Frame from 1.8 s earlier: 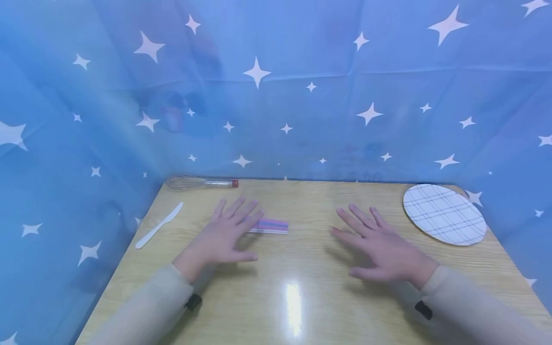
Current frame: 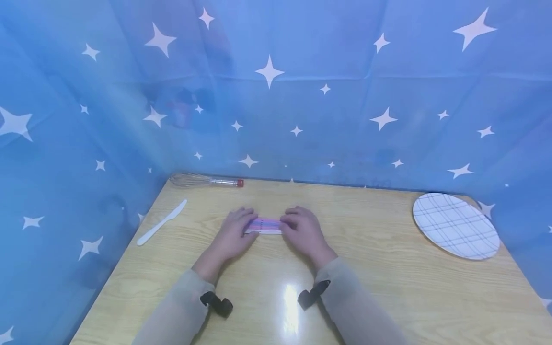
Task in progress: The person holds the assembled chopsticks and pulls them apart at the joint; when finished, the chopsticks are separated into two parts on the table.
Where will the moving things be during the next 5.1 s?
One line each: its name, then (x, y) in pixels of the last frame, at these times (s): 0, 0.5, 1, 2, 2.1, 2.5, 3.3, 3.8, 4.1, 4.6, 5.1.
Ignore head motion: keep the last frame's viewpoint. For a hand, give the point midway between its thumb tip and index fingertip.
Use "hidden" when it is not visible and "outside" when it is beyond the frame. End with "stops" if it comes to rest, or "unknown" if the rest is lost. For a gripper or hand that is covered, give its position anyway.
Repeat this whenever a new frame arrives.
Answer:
pink chopstick handle half: (248, 219) (248, 219) (249, 219) (251, 217) (251, 217) (251, 217) (260, 219) (287, 220) (307, 223) (331, 221) (336, 222)
pink chopstick tip half: (275, 221) (275, 221) (276, 219) (278, 218) (278, 218) (279, 218) (289, 220) (318, 222) (338, 225) (363, 225) (367, 226)
left hand: (264, 223) (264, 221) (258, 217) (259, 216) (258, 215) (259, 217) (269, 218) (295, 222) (315, 225) (341, 223) (347, 223)
right hand: (286, 222) (286, 221) (288, 221) (290, 219) (290, 218) (290, 217) (302, 220) (331, 224) (352, 226) (380, 228) (380, 229)

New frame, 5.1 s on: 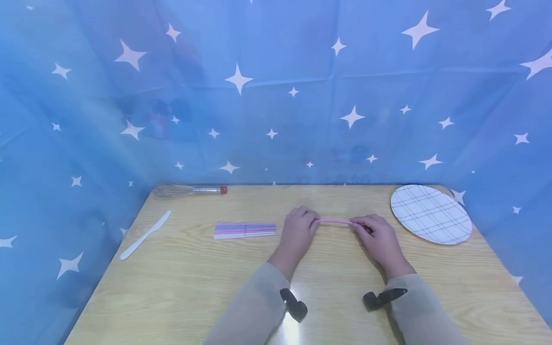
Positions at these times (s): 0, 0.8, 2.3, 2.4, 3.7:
left hand: (327, 220) (325, 219) (322, 220) (321, 220) (307, 213)
right hand: (359, 223) (362, 222) (366, 221) (366, 221) (342, 220)

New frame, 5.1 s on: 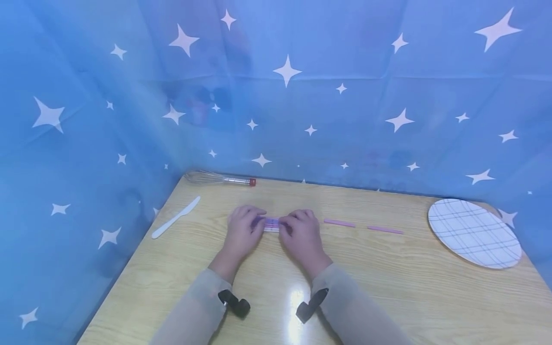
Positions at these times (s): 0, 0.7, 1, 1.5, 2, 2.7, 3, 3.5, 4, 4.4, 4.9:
pink chopstick handle half: (261, 218) (260, 219) (261, 219) (260, 217) (261, 216) (268, 220) (284, 224) (317, 233) (328, 235) (333, 234) (337, 231)
pink chopstick tip half: hidden (282, 220) (282, 220) (285, 224) (288, 220) (296, 224) (312, 227) (348, 237) (378, 241) (392, 240) (394, 239)
left hand: (273, 218) (272, 218) (272, 218) (273, 218) (268, 211) (279, 221) (296, 225) (330, 235) (339, 236) (347, 236) (350, 231)
right hand: (288, 223) (291, 221) (292, 222) (292, 224) (296, 220) (304, 223) (321, 228) (358, 239) (387, 244) (400, 243) (403, 240)

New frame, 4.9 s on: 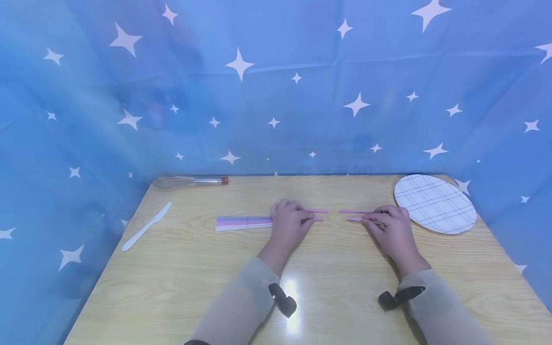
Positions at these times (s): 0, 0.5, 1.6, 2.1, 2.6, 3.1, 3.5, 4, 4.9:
left hand: (322, 218) (325, 215) (326, 212) (325, 211) (325, 210) (316, 207) (296, 204) (250, 210) (251, 221)
right hand: (372, 220) (367, 218) (364, 215) (362, 213) (363, 210) (340, 208) (324, 207) (285, 219) (270, 219)

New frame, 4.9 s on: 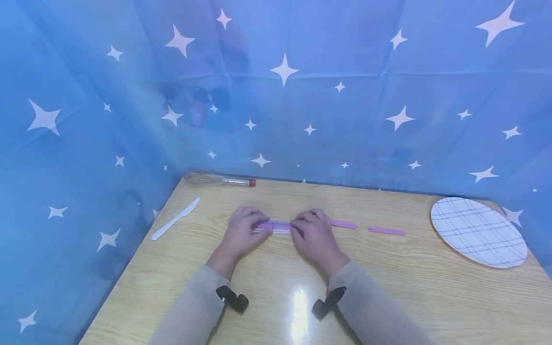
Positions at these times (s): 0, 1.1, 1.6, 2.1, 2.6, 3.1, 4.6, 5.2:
blue chopstick handle half: (261, 223) (262, 225) (262, 224) (263, 225) (262, 222) (265, 222) (307, 229) (330, 236)
blue chopstick tip half: (287, 224) (288, 228) (288, 229) (288, 228) (289, 226) (291, 225) (334, 231) (357, 240)
left hand: (277, 225) (277, 226) (276, 225) (275, 224) (274, 220) (275, 223) (321, 231) (345, 239)
right hand: (296, 226) (301, 228) (300, 230) (297, 229) (298, 226) (301, 226) (335, 231) (360, 240)

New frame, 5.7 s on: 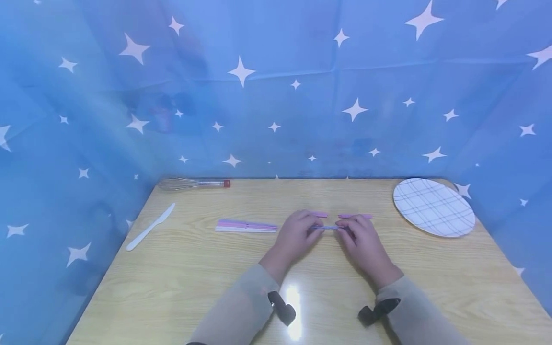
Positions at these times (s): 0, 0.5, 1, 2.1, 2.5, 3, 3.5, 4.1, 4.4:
blue chopstick tip half: (342, 228) (346, 226) (354, 222) (353, 220) (352, 220) (357, 220) stops
left hand: (331, 228) (334, 225) (330, 222) (326, 217) (326, 217) (326, 220) (320, 221) (290, 222) (268, 220)
right hand: (344, 228) (347, 226) (357, 220) (357, 220) (348, 220) (333, 224) (317, 226) (297, 230) (281, 232)

